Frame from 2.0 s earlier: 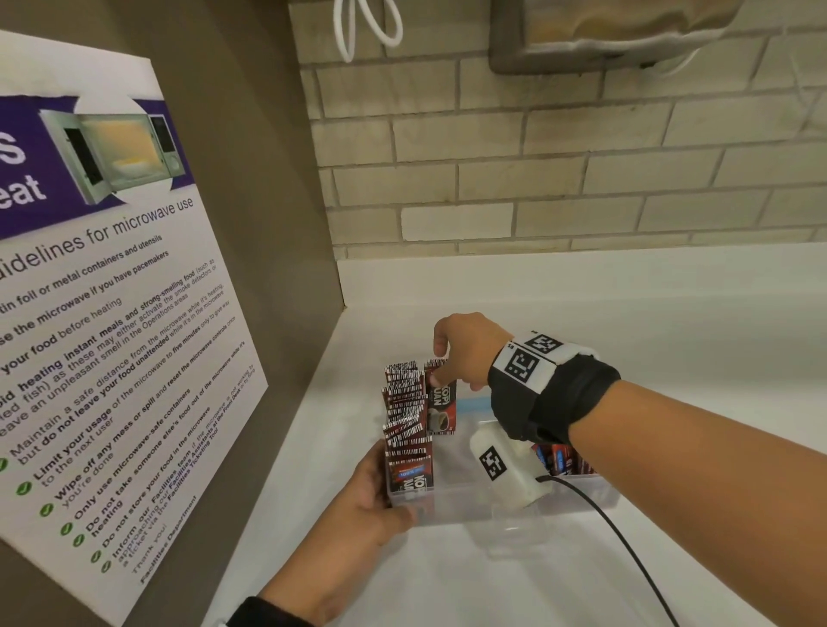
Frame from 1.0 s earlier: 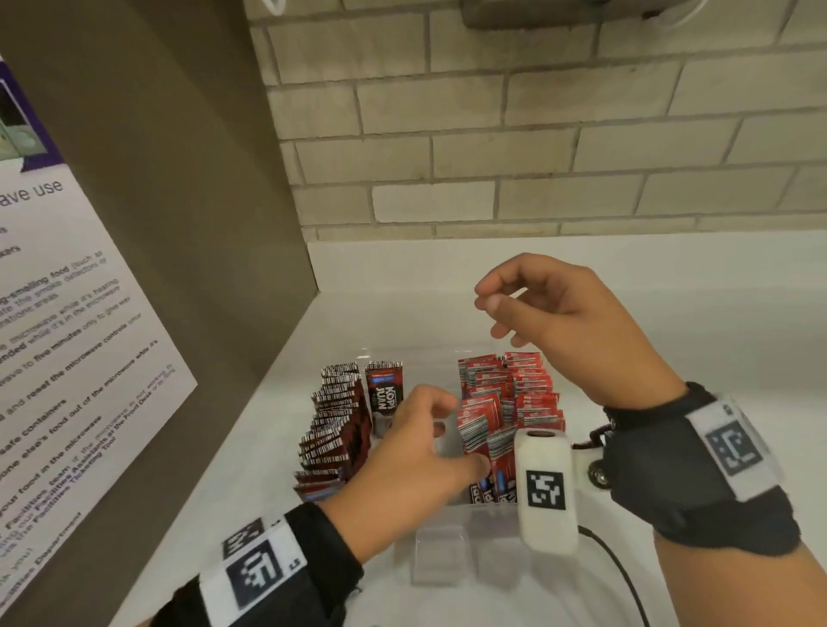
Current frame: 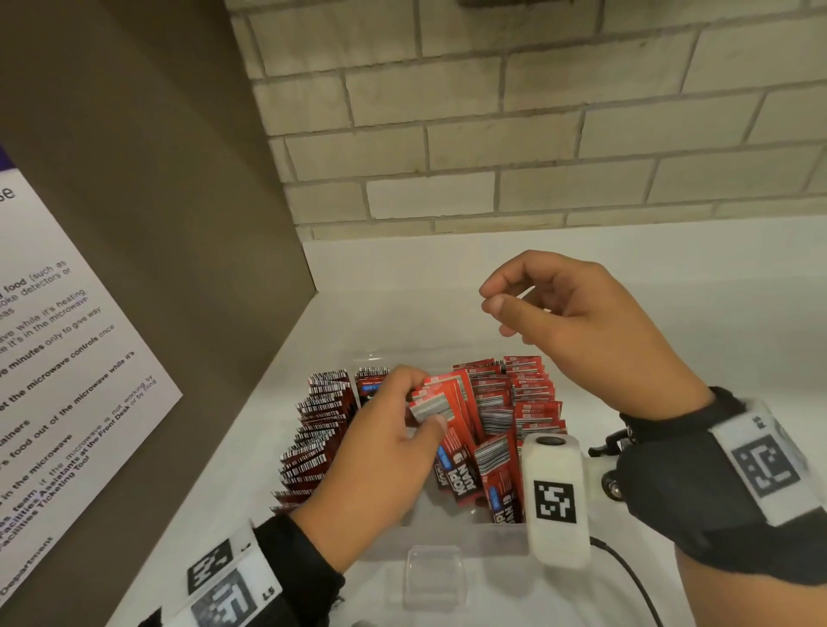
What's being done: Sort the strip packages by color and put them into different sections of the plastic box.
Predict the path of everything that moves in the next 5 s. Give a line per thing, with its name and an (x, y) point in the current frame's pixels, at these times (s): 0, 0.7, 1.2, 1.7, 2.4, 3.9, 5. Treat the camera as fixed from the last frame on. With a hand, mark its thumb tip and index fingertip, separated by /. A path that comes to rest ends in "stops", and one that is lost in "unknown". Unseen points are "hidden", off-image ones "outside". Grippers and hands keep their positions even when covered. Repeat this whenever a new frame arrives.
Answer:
small bunch of red coffee sachets: (451, 433) (359, 334) (320, 316) (303, 312) (231, 301) (57, 401) (228, 386)
red and black coffee sachet: hidden hidden hidden (310, 305) (273, 321) (356, 432) (281, 479)
left hand: (444, 415)/(447, 400) (345, 310)/(340, 270) (316, 324)/(358, 290) (325, 330)/(338, 289) (278, 315)/(276, 284) (117, 424)/(92, 376) (274, 415)/(265, 351)
right hand: (484, 294)/(476, 294) (351, 364)/(341, 282) (306, 339)/(324, 308) (322, 330)/(345, 304) (330, 361)/(304, 323) (384, 377)/(369, 382) (254, 383)/(274, 375)

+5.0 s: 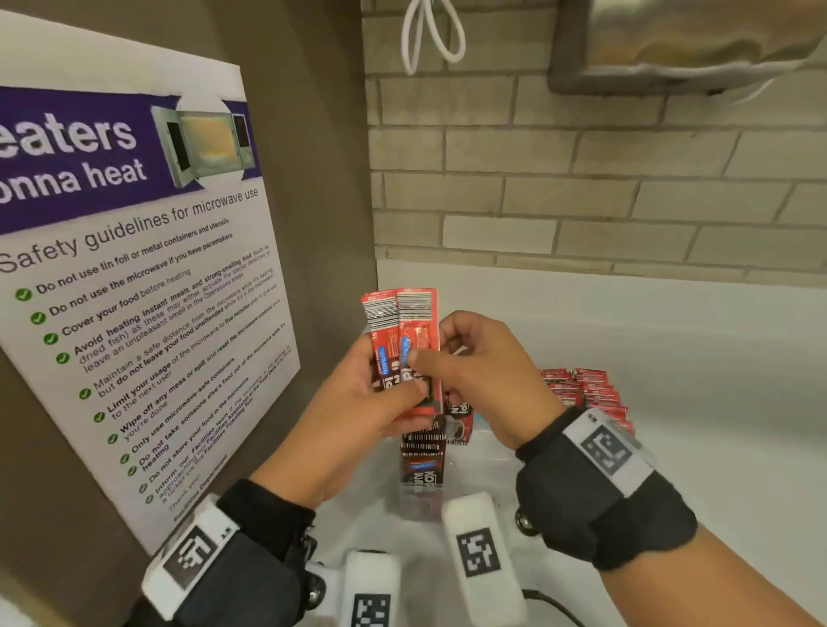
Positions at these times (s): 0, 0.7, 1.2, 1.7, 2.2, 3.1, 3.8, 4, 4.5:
small bunch of red coffee sachets: (389, 352) (394, 368) (380, 296) (311, 322) (304, 341) (381, 333) (374, 301) (362, 310) (292, 363)
red and black coffee sachet: (419, 350) (434, 374) (435, 363) (465, 396) (461, 408) hidden (477, 395) (477, 395) hidden
red and black coffee sachet: hidden hidden hidden hidden hidden hidden (422, 302) (479, 278) (466, 414)
left hand: (422, 378)/(422, 329) (427, 397)/(436, 365) (412, 315)/(401, 304) (325, 307)/(348, 322) (312, 320)/(337, 333) (392, 354)/(398, 325) (413, 309)/(407, 279) (386, 308)/(380, 279) (316, 361)/(314, 335)
right hand: (409, 352)/(422, 348) (438, 320)/(417, 291) (422, 348)/(421, 342) (484, 374)/(481, 373) (481, 385)/(486, 374) (393, 379)/(406, 344) (457, 334)/(468, 319) (523, 279)/(525, 271) (479, 385)/(481, 376)

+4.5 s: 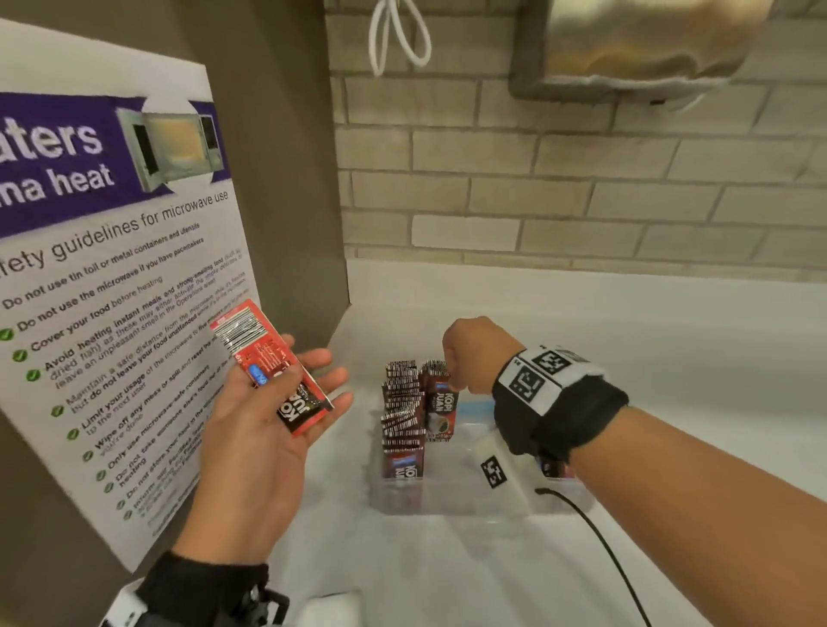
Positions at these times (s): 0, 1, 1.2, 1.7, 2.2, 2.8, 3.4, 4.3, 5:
small bunch of red coffee sachets: (271, 366) (291, 378) (297, 385) (303, 391) (316, 393) (316, 400) (341, 385) (424, 321) (438, 404)
red and black coffee sachet: (442, 407) (441, 448) (443, 447) (448, 414) (443, 403) (438, 402) (437, 405) (437, 405) hidden
left hand: (296, 363)/(293, 337) (315, 379)/(319, 357) (321, 385)/(325, 367) (323, 392)/(330, 373) (336, 396)/(345, 376) (336, 403)/(347, 381) (340, 394)/(352, 363) (406, 335)/(389, 286) (399, 461)/(373, 385)
right hand: (453, 379)/(455, 370) (453, 432)/(463, 425) (450, 454)/(458, 436) (454, 430)/(453, 417) (437, 432)/(448, 430) (426, 422)/(440, 431) (454, 416)/(465, 415) (430, 333)/(426, 320) (460, 407)/(465, 407)

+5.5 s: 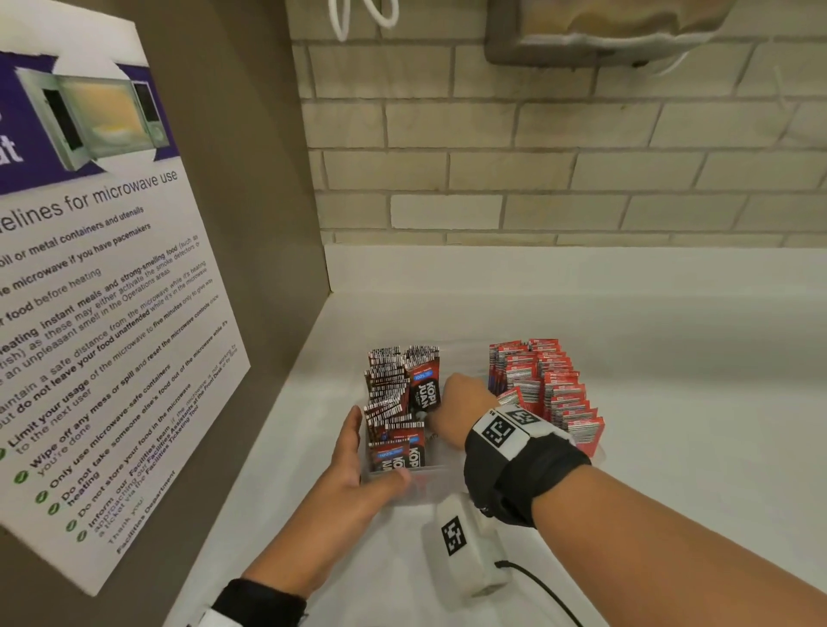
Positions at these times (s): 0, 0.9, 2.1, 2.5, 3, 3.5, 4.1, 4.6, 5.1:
thick bunch of red coffee sachets: hidden hidden hidden (525, 421) (524, 423) (530, 422) (521, 408) (508, 295) (469, 299)
left hand: (417, 469)/(367, 395) (414, 493)/(377, 393) (382, 499)/(342, 391) (443, 420)/(456, 377) (522, 411)/(500, 382) (533, 391)/(523, 383) (511, 379)/(514, 371) (478, 286)/(471, 273) (487, 301)/(419, 209)
right hand: (420, 414)/(434, 416) (421, 409)/(430, 413) (429, 439)/(413, 440) (510, 336)/(497, 335) (574, 343)/(561, 323) (578, 353)/(556, 346) (599, 343)/(579, 346) (496, 359)/(487, 244) (471, 346)/(422, 292)

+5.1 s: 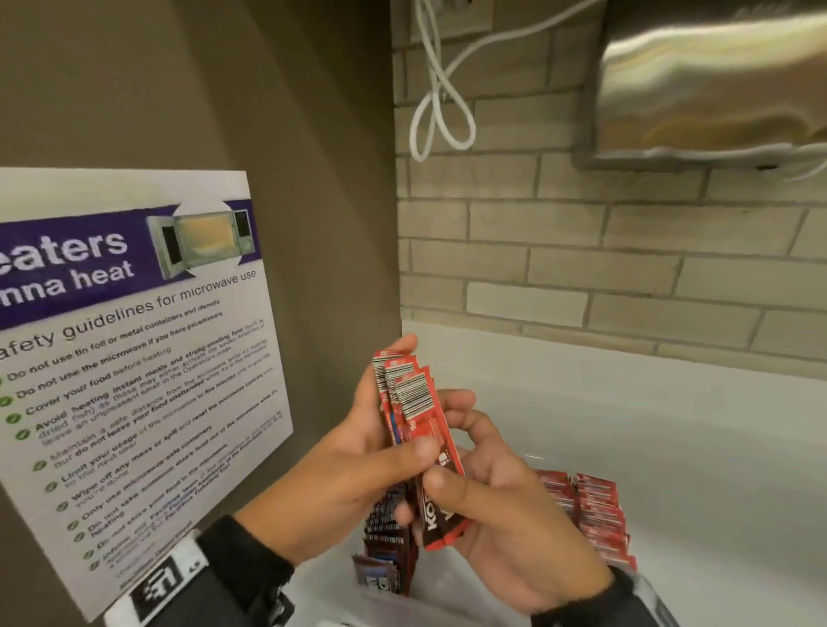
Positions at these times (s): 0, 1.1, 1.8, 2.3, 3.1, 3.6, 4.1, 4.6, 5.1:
thick bunch of red coffee sachets: (421, 446) (410, 434) (360, 416) (372, 422) (247, 417) (247, 435) (247, 454) (310, 417) (282, 416)
red and black coffee sachet: hidden hidden (401, 416) (430, 418) (418, 459) (420, 501) (415, 509) stops
red and black coffee sachet: hidden hidden hidden hidden hidden hidden hidden (379, 401) (351, 405)
left hand: (448, 450)/(419, 332) (416, 430)/(451, 411) (362, 386)/(409, 377) (405, 411)/(414, 387) (288, 418)/(298, 383) unknown
right hand: (414, 500)/(418, 411) (409, 486)/(430, 453) (450, 468)/(421, 431) (470, 454)/(469, 444) (466, 439)/(474, 429) (455, 491)/(457, 485) (452, 502)/(470, 481) (379, 444)/(381, 416) (373, 446)/(390, 425)

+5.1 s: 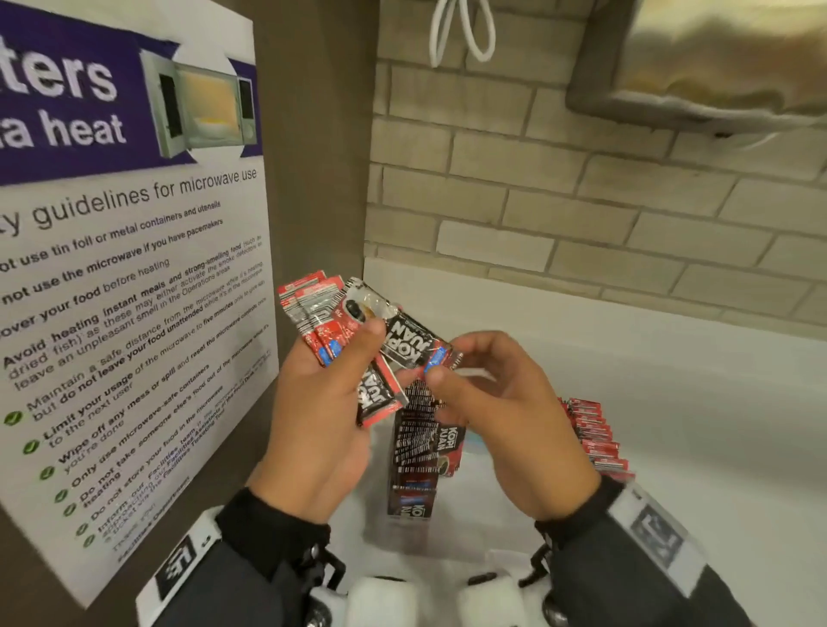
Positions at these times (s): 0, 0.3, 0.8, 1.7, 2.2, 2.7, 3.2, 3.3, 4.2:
thick bunch of red coffee sachets: (340, 346) (349, 359) (308, 376) (322, 416) (339, 401) (366, 344) (369, 292) (356, 296) (302, 334)
red and black coffee sachet: (403, 335) (457, 334) (468, 430) (448, 447) stops
red and black coffee sachet: hidden hidden hidden hidden hidden (388, 339) (418, 298) (407, 299) (532, 318)
left hand: (383, 323)/(383, 305) (387, 347)/(384, 322) (336, 344)/(350, 341) (334, 375)/(358, 383) (363, 404)/(380, 372) (390, 348)/(398, 318) (397, 282)/(418, 255) (387, 283)/(403, 254) (339, 316)/(353, 308)
right hand: (426, 377)/(443, 356) (493, 322)/(488, 299) (477, 426)/(487, 415) (457, 456)/(477, 435) (468, 449)/(490, 431) (414, 374)/(432, 364) (456, 367)/(410, 311) (448, 361)/(399, 306) (545, 305)/(569, 285)

